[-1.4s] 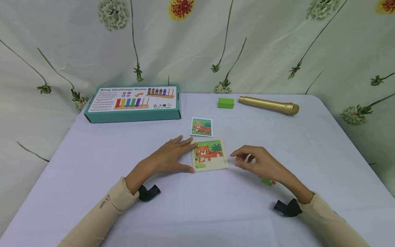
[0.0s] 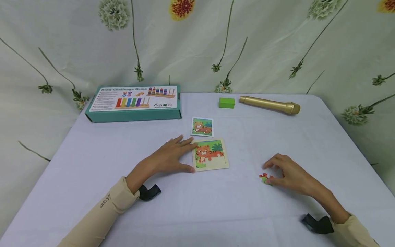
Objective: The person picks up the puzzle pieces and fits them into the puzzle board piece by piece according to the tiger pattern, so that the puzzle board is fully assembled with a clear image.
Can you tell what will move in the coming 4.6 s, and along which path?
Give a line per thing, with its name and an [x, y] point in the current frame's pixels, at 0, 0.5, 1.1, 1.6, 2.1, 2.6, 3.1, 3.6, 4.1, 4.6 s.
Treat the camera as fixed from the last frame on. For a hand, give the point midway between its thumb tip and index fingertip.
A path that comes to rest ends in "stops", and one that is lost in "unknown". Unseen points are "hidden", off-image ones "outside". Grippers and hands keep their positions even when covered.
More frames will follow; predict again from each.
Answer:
orange and green tiger puzzle piece: [266, 178] [266, 178] [266, 177] [263, 171] [261, 169] [255, 165] [247, 162] [238, 161] [225, 159] [215, 158]
right hand: [256, 175] [257, 177] [255, 177] [254, 173] [251, 170] [247, 164] [241, 163] [232, 161] [220, 158] [212, 158]

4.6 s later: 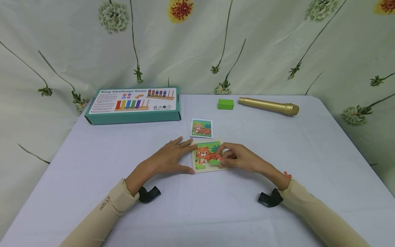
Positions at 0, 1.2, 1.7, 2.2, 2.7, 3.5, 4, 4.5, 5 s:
right hand: [212, 159] [205, 162] [205, 162] [205, 164] [205, 164] [226, 164] [255, 167] [272, 174] [279, 178]

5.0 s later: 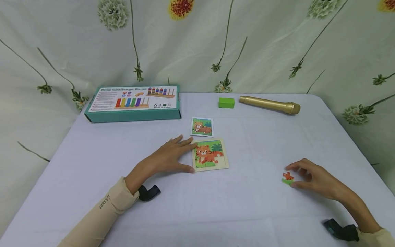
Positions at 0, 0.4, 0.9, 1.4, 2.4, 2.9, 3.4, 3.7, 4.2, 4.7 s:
orange and green tiger puzzle piece: [288, 178] [288, 177] [286, 177] [280, 175] [252, 159] [235, 159] [223, 158] [220, 158] stops
right hand: [280, 177] [280, 178] [278, 175] [273, 170] [245, 155] [228, 154] [216, 154] [214, 154] [212, 155] [211, 157]

